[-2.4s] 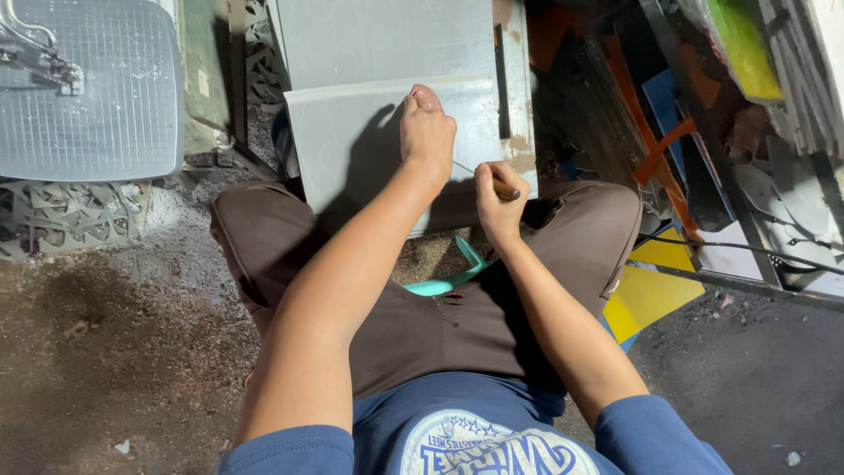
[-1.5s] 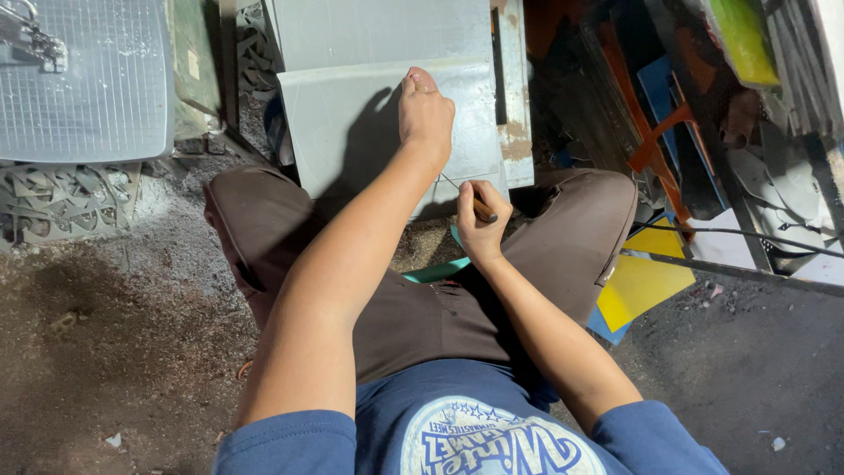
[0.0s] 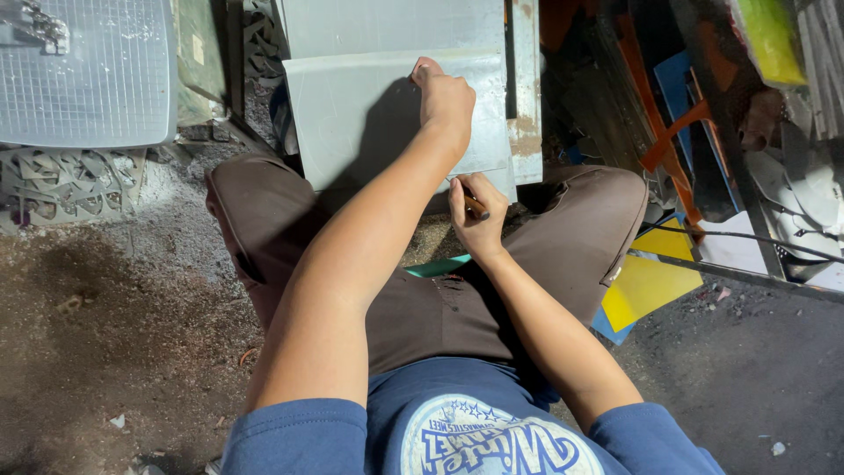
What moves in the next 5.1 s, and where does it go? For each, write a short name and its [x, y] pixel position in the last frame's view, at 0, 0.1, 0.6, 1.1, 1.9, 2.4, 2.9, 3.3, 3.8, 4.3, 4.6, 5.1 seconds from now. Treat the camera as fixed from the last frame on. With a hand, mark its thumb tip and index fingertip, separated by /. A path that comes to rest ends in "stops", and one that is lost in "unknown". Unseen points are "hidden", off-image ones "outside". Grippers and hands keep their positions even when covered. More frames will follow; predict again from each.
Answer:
reddish-brown curved template: [426, 66] [426, 66] [431, 69] [393, 122] [415, 87] [466, 95] [476, 99] [481, 89] [489, 92] [501, 89] [497, 90] [491, 105]
wooden-handled awl: [471, 203] [471, 203] [554, 190] [561, 164] [522, 178] [539, 169] [519, 164] [495, 142] [515, 147] [511, 144] [500, 128] [492, 143]
left hand: [441, 115]/[447, 110] [442, 114]/[448, 109] [435, 132]/[442, 119] [389, 129]/[377, 115] [408, 126]/[399, 103] [458, 111]/[450, 90] [463, 119]/[460, 102] [450, 66]/[468, 56] [421, 83]/[422, 69] [424, 87]/[425, 73] [420, 155]/[419, 84] [405, 167]/[415, 98]
right hand: [455, 179]/[457, 183] [457, 180]/[458, 184] [537, 160]/[531, 168] [549, 144]/[543, 152] [508, 160]/[511, 144] [526, 151]/[529, 135] [504, 159]/[515, 128] [479, 150]/[498, 109] [512, 132]/[516, 117] [501, 143]/[515, 122] [484, 152]/[496, 115] [460, 151]/[494, 140]

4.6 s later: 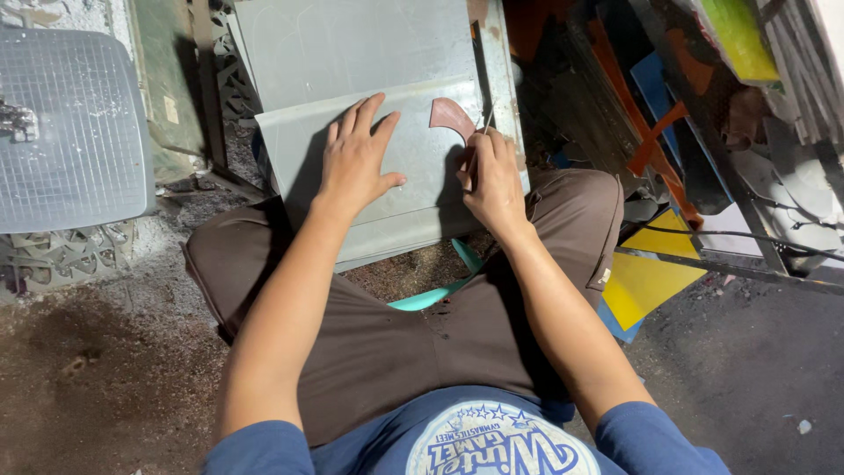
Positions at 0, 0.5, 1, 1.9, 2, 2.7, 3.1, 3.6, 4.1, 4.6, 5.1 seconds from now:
reddish-brown curved template: [464, 124] [458, 137] stops
wooden-handled awl: [476, 153] [470, 167] [474, 169] [464, 169] [465, 169] [469, 169] stops
left hand: [400, 185]/[393, 116] [387, 197]/[391, 131] [407, 125]/[430, 116] [419, 123]/[434, 115] [419, 121]/[434, 114] [408, 125]/[430, 126] [426, 120]/[450, 118] [405, 127]/[435, 122] [406, 122]/[438, 118] [412, 122]/[440, 117] [415, 122]/[437, 120]
right hand: [463, 176]/[471, 142] [440, 178]/[472, 164] [453, 191]/[472, 166] [445, 192]/[464, 168] [447, 192]/[464, 168] [458, 193]/[467, 166] [451, 194]/[469, 164] [460, 191]/[472, 160] stops

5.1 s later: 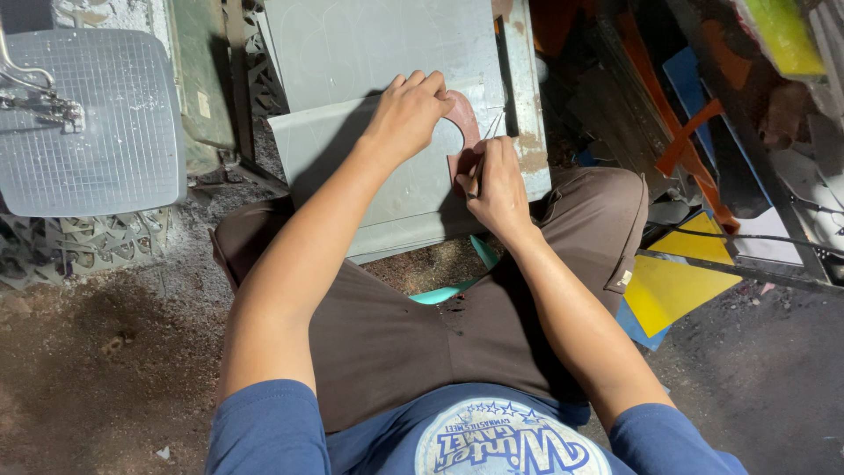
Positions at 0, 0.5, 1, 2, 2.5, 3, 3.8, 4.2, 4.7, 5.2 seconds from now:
reddish-brown curved template: [470, 129] [469, 129] [468, 129] [453, 107] [450, 108] [463, 140] [469, 148] [468, 149] [454, 104] [452, 108]
left hand: [422, 113]/[445, 110] [425, 110]/[446, 111] [424, 113]/[443, 113] [469, 167]/[470, 142] [455, 169]/[464, 135] [443, 112]/[449, 108] [451, 126]/[456, 124] [453, 130]/[458, 125] [471, 158]/[467, 145] [480, 152]/[469, 125]

